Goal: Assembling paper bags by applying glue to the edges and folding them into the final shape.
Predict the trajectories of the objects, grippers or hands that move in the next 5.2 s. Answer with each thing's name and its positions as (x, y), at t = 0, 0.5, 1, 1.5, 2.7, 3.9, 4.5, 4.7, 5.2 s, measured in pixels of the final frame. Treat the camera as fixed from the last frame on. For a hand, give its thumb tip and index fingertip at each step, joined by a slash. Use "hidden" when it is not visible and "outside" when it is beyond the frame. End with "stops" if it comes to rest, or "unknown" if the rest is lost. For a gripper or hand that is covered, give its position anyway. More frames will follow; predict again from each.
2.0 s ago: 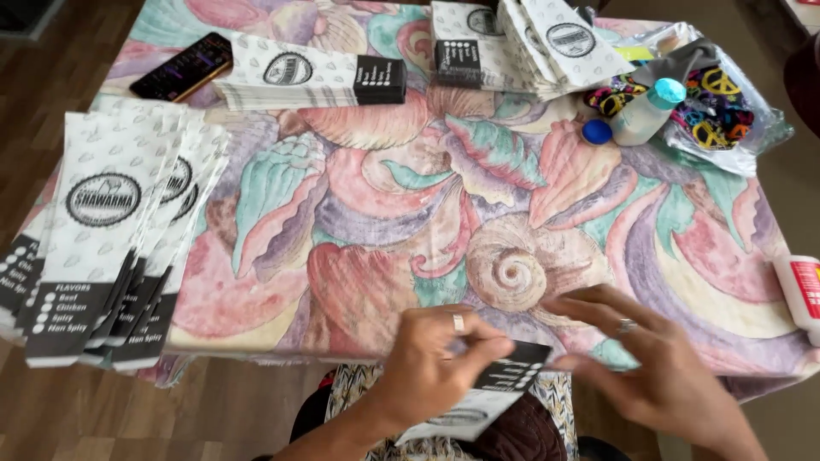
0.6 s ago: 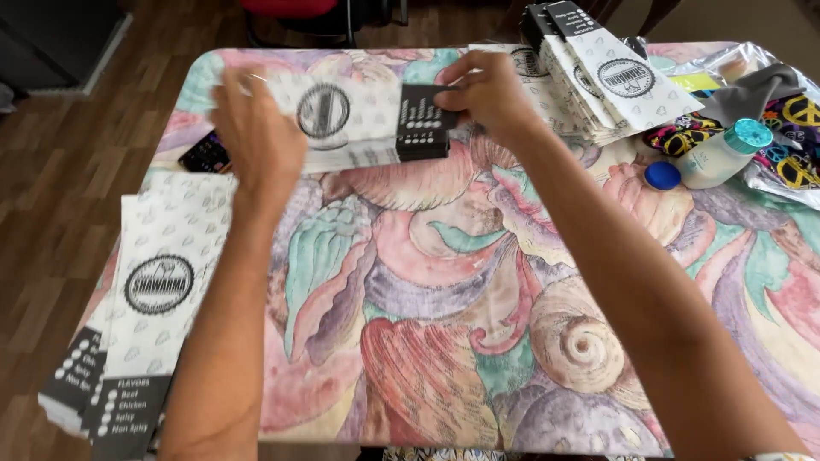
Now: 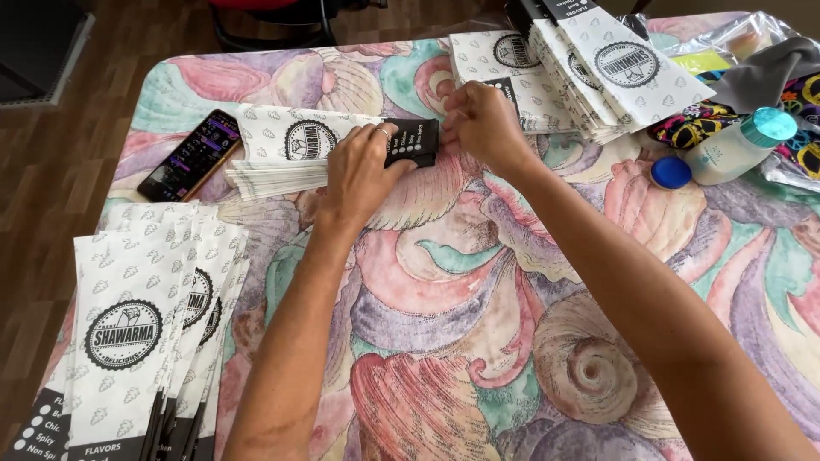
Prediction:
left hand: (412, 164)/(393, 127) (410, 155)/(393, 139) (408, 153)/(393, 138) (409, 150)/(395, 138) (392, 146)/(407, 144) (420, 144)/(416, 149) (415, 140)/(413, 148) (403, 131)/(404, 143) (408, 138)/(405, 142)
right hand: (458, 122)/(446, 114) (439, 147)/(439, 157) (436, 151)/(437, 157) (437, 146)/(435, 152) (439, 143)/(437, 156) (431, 140)/(430, 151) (435, 142)/(431, 154) (439, 146)/(433, 159) (428, 140)/(433, 153)

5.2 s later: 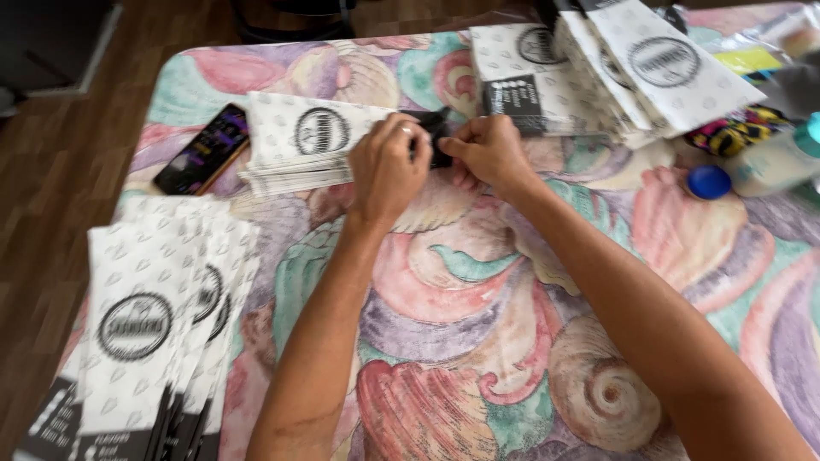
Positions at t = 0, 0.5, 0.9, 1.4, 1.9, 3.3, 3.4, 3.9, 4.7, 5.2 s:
white and black shawarma paper bag: (340, 131) (338, 131) (338, 131) (360, 130) (360, 130) hidden hidden hidden hidden hidden
white and black shawarma paper bag: hidden hidden (479, 159) (513, 341) (520, 358) (542, 371) (541, 371) (614, 359) (616, 364) (617, 367)
left hand: (424, 138)/(421, 143) (421, 134)/(422, 132) (424, 139)/(431, 112) (608, 322)/(595, 285) (601, 433)/(620, 410) outside outside outside outside outside
right hand: (445, 141)/(450, 155) (453, 139)/(456, 145) (595, 168)/(579, 168) (676, 380)/(660, 389) (700, 440)/(686, 431) outside outside outside outside outside

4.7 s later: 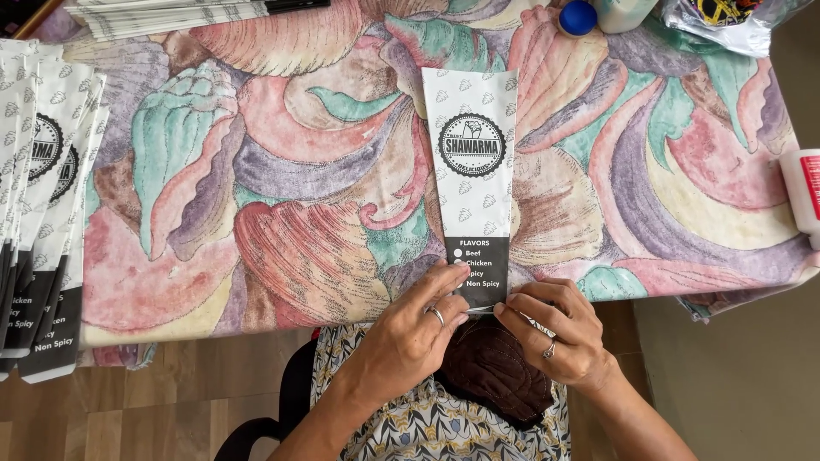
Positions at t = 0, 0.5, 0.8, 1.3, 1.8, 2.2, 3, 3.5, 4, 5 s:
left hand: (467, 318)/(469, 299) (466, 308)/(462, 298) (467, 318)/(466, 302) (464, 303)/(461, 305) (466, 301)/(463, 306) (466, 302)/(460, 301) (445, 290)/(439, 280) (471, 309)/(462, 309) (465, 301)/(462, 303) (437, 291)/(448, 278)
right hand: (506, 314)/(498, 313) (500, 312)/(495, 311) (504, 311)/(501, 305) (499, 304)/(504, 300) (498, 301)/(503, 299) (496, 298)/(502, 298) (494, 299)/(498, 295) (505, 298)/(505, 298) (502, 302)/(505, 297) (494, 297)/(517, 295)

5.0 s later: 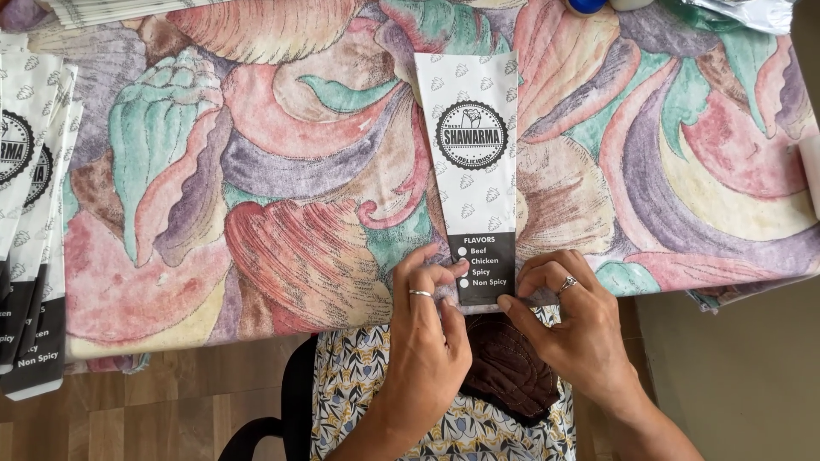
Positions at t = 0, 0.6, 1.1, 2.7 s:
left hand: (442, 296)/(453, 282) (453, 296)/(460, 278) (459, 294)/(450, 276) (87, 284)/(77, 276)
right hand: (501, 299)/(526, 298) (486, 296)/(515, 280) (513, 291)/(518, 284) (625, 172)/(609, 165)

